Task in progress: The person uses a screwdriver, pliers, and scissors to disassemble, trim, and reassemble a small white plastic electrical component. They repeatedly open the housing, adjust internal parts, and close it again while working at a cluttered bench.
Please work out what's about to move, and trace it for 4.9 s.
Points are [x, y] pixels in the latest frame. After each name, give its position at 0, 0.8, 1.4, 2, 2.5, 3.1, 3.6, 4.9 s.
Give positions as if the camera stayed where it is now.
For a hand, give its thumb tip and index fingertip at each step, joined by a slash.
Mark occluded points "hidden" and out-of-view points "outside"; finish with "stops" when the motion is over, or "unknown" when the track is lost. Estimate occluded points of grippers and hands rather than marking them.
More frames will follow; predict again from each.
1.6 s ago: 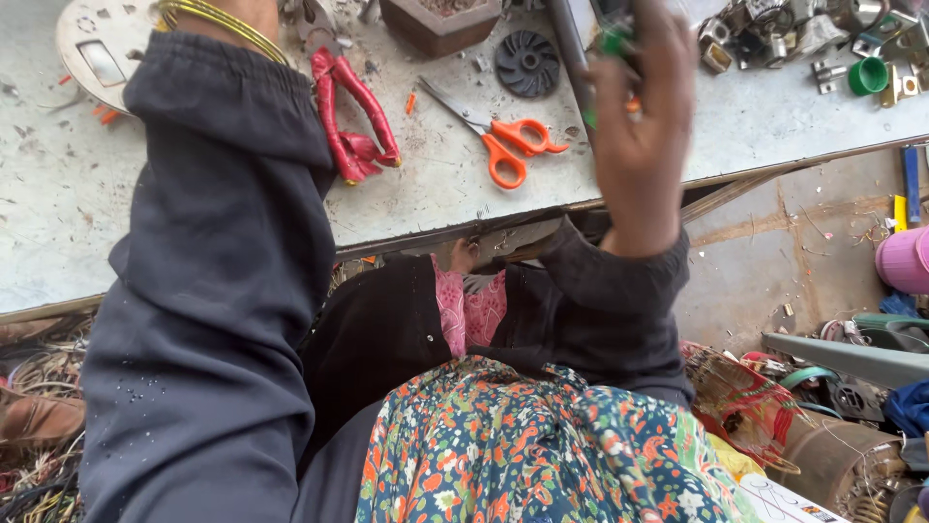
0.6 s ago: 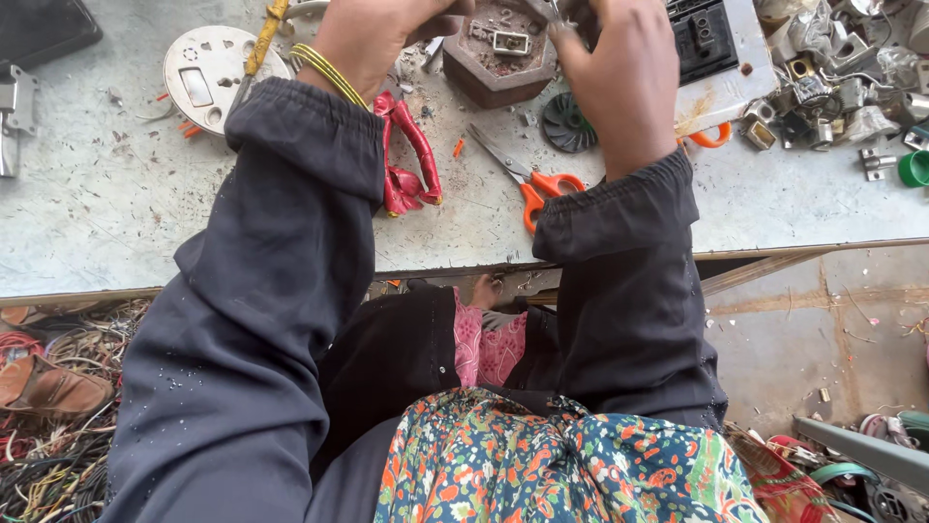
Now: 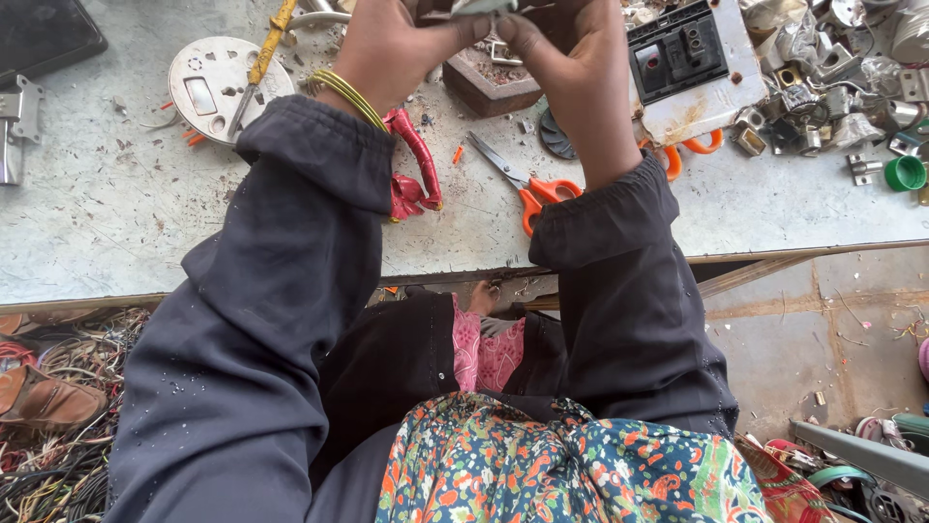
green-handled screwdriver: hidden hidden hidden hidden [592, 83] [632, 29] [586, 455] outside
small hollow white plastic switch rocker: [507, 54] [507, 54] [507, 54] [522, 59] outside [454, 7] [403, 248] outside
white rectangular switch housing: [483, 6] [493, 5] [524, 16] [541, 12] [517, 51] [517, 51] [517, 51] hidden
left hand: [485, 25]/[480, 7] [484, 20]/outside [471, 34]/outside [506, 56]/[507, 25] outside outside [386, 108]/[442, 66] [348, 439]/[382, 452]
right hand: [509, 26]/outside [532, 14]/outside [530, 30]/outside [547, 17]/[550, 4] [598, 15]/[608, 2] [623, 33]/[637, 16] [582, 428]/[587, 403] outside/[407, 518]

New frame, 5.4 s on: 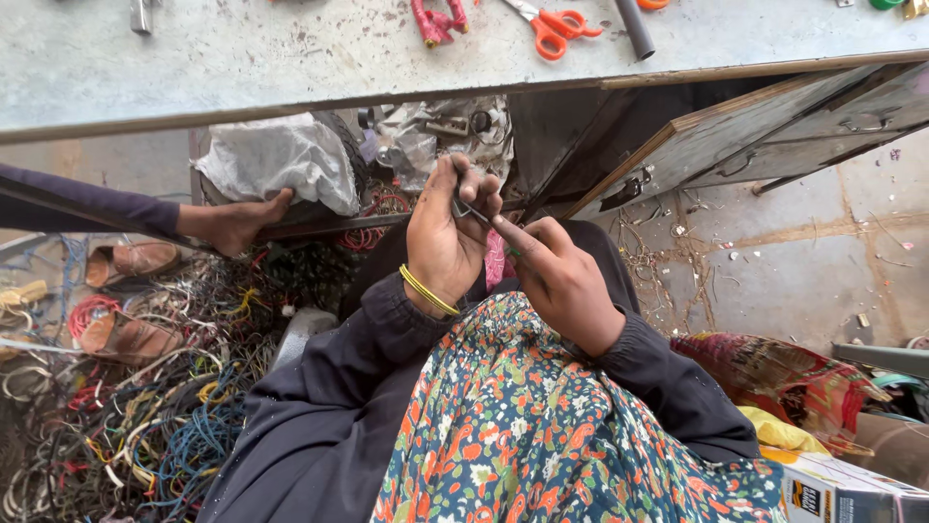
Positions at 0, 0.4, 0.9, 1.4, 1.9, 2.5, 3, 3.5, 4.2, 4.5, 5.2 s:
green-handled screwdriver: [508, 243] [516, 234] [529, 243] [532, 259] [534, 259] [523, 256] [529, 246] [576, 242] [584, 251] [579, 256] [584, 281]
small hollow white plastic switch rocker: [462, 203] [463, 196] [462, 199] [469, 211] [470, 210] [471, 208] [482, 206] [533, 199] [519, 210] [518, 214] [507, 232]
left hand: [437, 164]/[462, 165] [447, 158]/[473, 138] [451, 159]/[472, 114] [463, 190]/[482, 132] [463, 196]/[488, 147] [461, 189]/[480, 154] [457, 169]/[485, 152] [522, 205]/[538, 170] [508, 211]/[520, 183] [507, 216]/[521, 189] [491, 241]/[516, 207]
right hand: [521, 262]/[497, 219] [522, 255]/[500, 214] [541, 269]/[519, 233] [540, 283]/[521, 246] [540, 283]/[519, 241] [524, 280]/[509, 238] [530, 268]/[517, 230] [575, 263]/[568, 224] [574, 266]/[564, 241] [564, 268]/[564, 239] [588, 307]/[575, 261]

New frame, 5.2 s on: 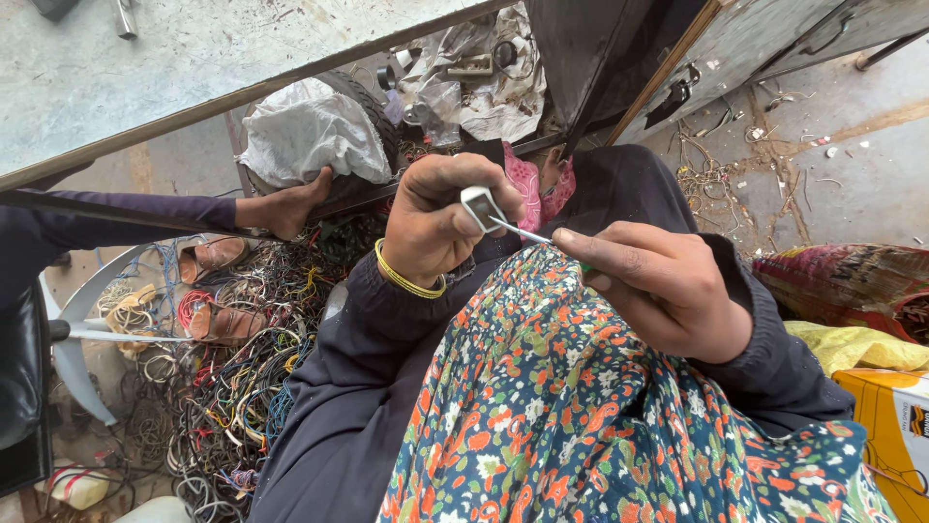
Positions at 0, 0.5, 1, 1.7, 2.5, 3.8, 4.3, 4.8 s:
green-handled screwdriver: [581, 254] [573, 262] [593, 280] [601, 235] [599, 228] [555, 226] [536, 232] [527, 238]
small hollow white plastic switch rocker: [483, 209] [481, 216] [500, 255] [465, 187] [485, 189] [488, 160] hidden hidden
left hand: [466, 223]/[492, 177] [460, 228]/[496, 181] [484, 274]/[509, 236] [454, 202]/[459, 153] [476, 199]/[482, 156] [477, 171]/[481, 139] [444, 146]/[486, 127] [452, 143]/[475, 92]
right hand: [598, 279]/[565, 232] [597, 282]/[554, 238] [616, 295]/[571, 268] [600, 260]/[577, 210] [594, 248]/[571, 210] [551, 249]/[534, 200] [533, 249]/[511, 201] [526, 250]/[500, 230]

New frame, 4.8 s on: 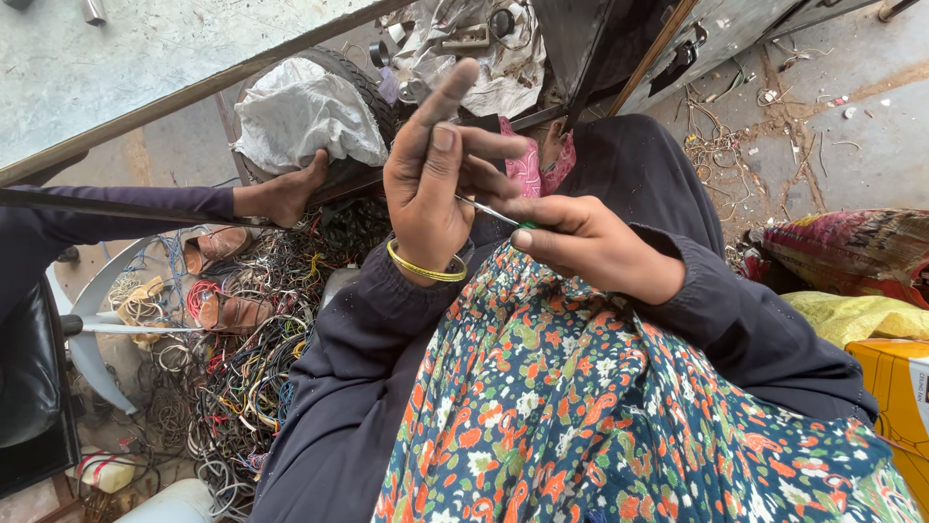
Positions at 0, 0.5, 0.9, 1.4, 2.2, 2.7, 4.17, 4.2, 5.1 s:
green-handled screwdriver: [524, 225] [523, 241] [521, 212] [537, 185] [620, 223] [626, 236] outside outside outside
small hollow white plastic switch rocker: hidden hidden hidden [465, 148] [506, 180] [511, 198] outside outside outside
left hand: [438, 130]/[462, 73] [444, 156]/[498, 107] [437, 112]/[454, 56] [448, 103]/[467, 74] [526, 214]/[525, 149] [529, 238]/[521, 170] outside outside outside
right hand: [523, 238]/[496, 218] [536, 224]/[502, 233] [513, 227]/[493, 195] [539, 209]/[516, 154] [611, 249]/[592, 186] [614, 260]/[588, 200] outside outside outside

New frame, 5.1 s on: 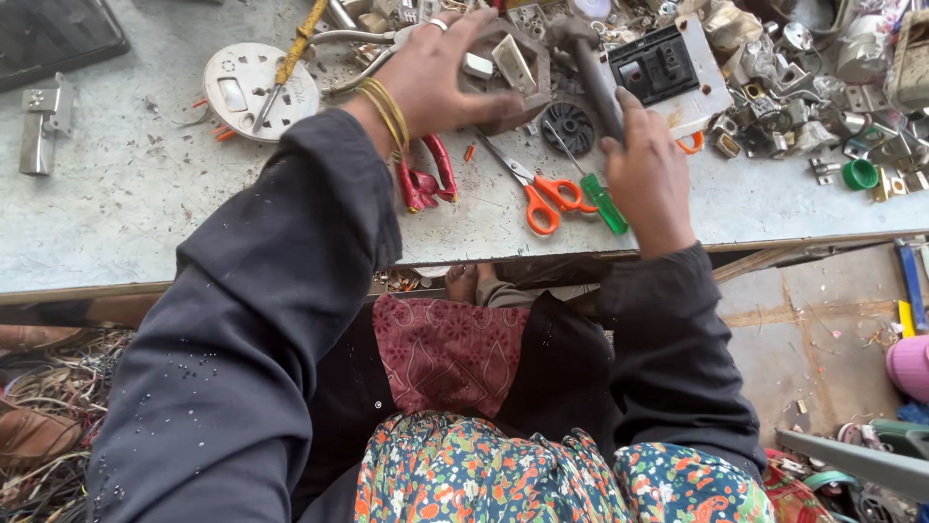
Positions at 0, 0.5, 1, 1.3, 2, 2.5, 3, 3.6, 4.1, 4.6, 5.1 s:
dark metal hammer: [597, 87] [593, 91] [622, 76] [559, 100] [577, 84] [611, 90] [623, 66] [572, 67] [619, 132] stops
small hollow white plastic switch rocker: [478, 65] [478, 65] [478, 65] [478, 65] [478, 65] [478, 65] [478, 65] [478, 65] [497, 83] [509, 58] [488, 33]
left hand: [511, 114]/[486, 13] [493, 62]/[471, 4] [470, 46]/outside [476, 51]/[478, 13] [455, 16]/outside [457, 19]/outside [484, 70]/[486, 17] [475, 54]/[461, 29] [485, 61]/[471, 42] [492, 56]/[488, 47] [462, 20]/[486, 2]
right hand: [606, 137]/[625, 88] [600, 175]/[626, 103] [602, 153]/[614, 108] [564, 167]/[572, 124] [574, 169]/[584, 122] [591, 159]/[615, 97] [614, 140]/[628, 85] [548, 97]/[551, 63] [516, 83]/[518, 65] [518, 94]/[529, 63] [549, 229]/[559, 192]

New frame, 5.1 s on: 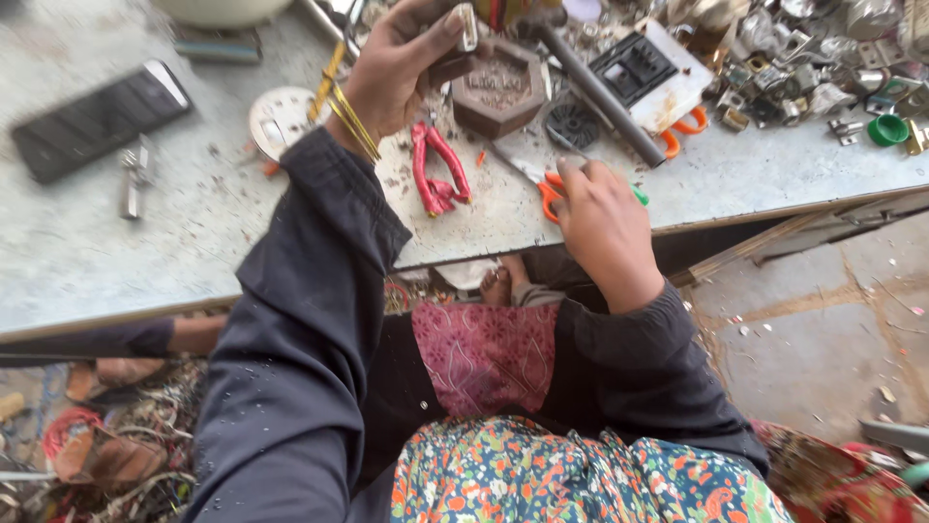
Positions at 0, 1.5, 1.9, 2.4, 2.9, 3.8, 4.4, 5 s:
orange-handled scissors: [546, 183] [412, 475] [415, 478] [405, 454] [425, 491] [407, 464] [378, 481] [410, 484]
small hollow white plastic switch rocker: [464, 28] [327, 477] [327, 467] [327, 446] [328, 480] [325, 452] [313, 434] [304, 421]
left hand: [448, 24]/[469, 8] [320, 468]/[328, 419] [320, 466]/[330, 409] [333, 449]/[324, 404] [315, 482]/[333, 436] [317, 452]/[330, 410] [302, 366]/[289, 358] [308, 416]/[328, 416]
right hand: [558, 205]/[563, 169] outside/[406, 481] outside/[404, 478] [429, 481]/[410, 439] outside/[414, 512] [429, 489]/[405, 448] [410, 517]/[381, 492] outside/[405, 499]

